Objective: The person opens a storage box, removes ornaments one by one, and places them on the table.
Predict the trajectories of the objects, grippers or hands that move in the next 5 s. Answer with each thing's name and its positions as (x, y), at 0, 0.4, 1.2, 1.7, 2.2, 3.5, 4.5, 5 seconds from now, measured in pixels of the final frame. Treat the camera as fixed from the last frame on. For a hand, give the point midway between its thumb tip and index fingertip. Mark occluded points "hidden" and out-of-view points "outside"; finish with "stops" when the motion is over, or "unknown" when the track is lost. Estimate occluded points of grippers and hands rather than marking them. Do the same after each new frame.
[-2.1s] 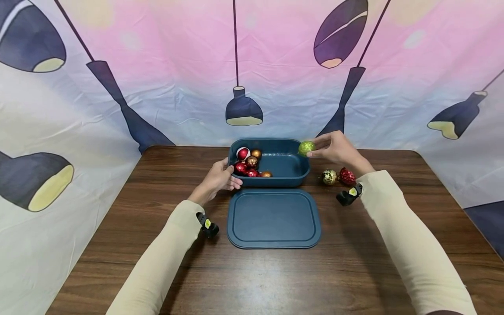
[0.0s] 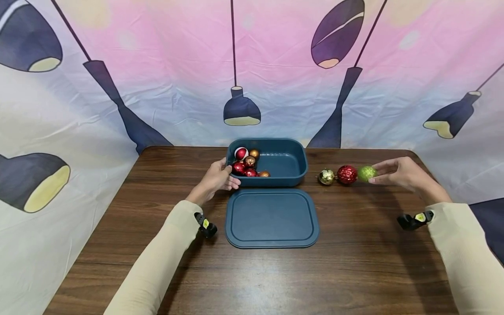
green glitter ball ornament: (366, 174) (367, 180) (365, 188) stops
right hand: (364, 174) (366, 180) (363, 189) (365, 187) (366, 180) (316, 158) (280, 162) (267, 169)

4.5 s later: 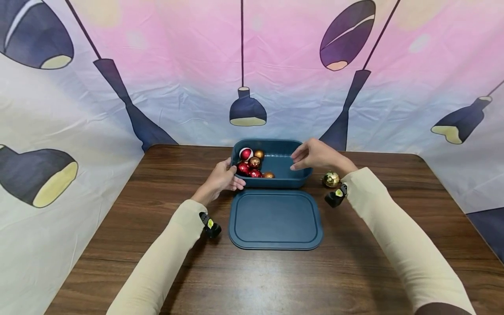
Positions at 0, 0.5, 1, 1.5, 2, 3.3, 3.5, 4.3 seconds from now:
orange ball ornament: (269, 177) (269, 177) (269, 177) (268, 176) (269, 174) (302, 157) (309, 158) (333, 181)
right hand: (285, 164) (272, 170) (267, 174) (266, 175) (265, 174) (298, 157) (305, 159) (329, 181)

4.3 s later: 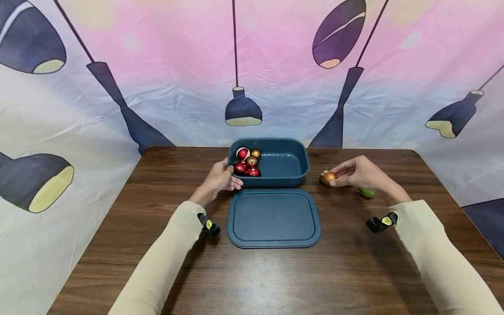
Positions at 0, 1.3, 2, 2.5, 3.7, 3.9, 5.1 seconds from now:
orange ball ornament: (329, 179) (332, 193) stops
right hand: (326, 179) (328, 195) (332, 191) (326, 176) (280, 164) (271, 166) (249, 174)

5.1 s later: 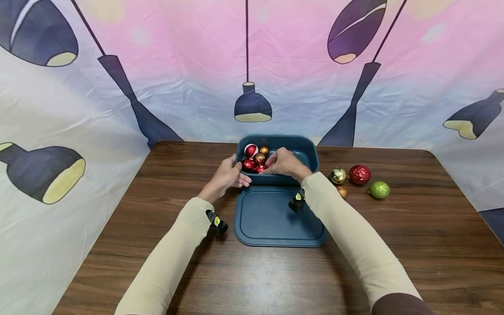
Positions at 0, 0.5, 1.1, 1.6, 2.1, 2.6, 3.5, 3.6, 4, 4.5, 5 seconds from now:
red polka-dot ball ornament: (261, 170) (262, 169) (269, 164) (277, 159) (289, 154) (301, 152) (324, 157) (327, 158) (338, 163) (351, 172) (359, 181)
right hand: (257, 171) (258, 171) (264, 165) (272, 160) (285, 154) (297, 152) (320, 158) (322, 159) (332, 163) (345, 172) (354, 182)

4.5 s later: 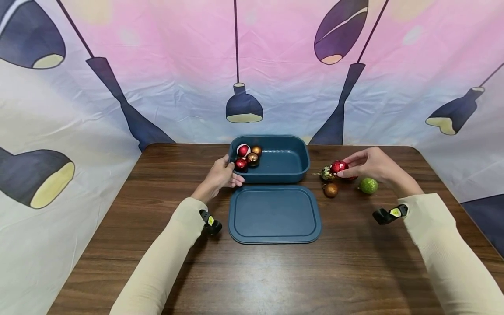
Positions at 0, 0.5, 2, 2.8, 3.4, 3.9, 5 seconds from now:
red polka-dot ball ornament: (339, 169) (348, 178) (346, 190) (347, 190) (343, 184) stops
right hand: (334, 169) (343, 179) (343, 191) (347, 188) (338, 172) (310, 164) (262, 166)

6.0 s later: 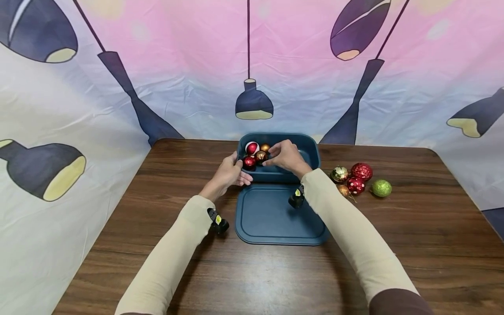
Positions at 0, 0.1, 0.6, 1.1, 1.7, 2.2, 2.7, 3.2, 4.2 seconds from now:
shiny bronze ball ornament: (261, 157) (261, 157) (261, 156) (261, 157) (263, 156) (267, 155) (273, 153) (280, 154) (306, 162)
right hand: (259, 159) (258, 159) (256, 158) (255, 157) (257, 157) (262, 156) (267, 155) (275, 156) (303, 163)

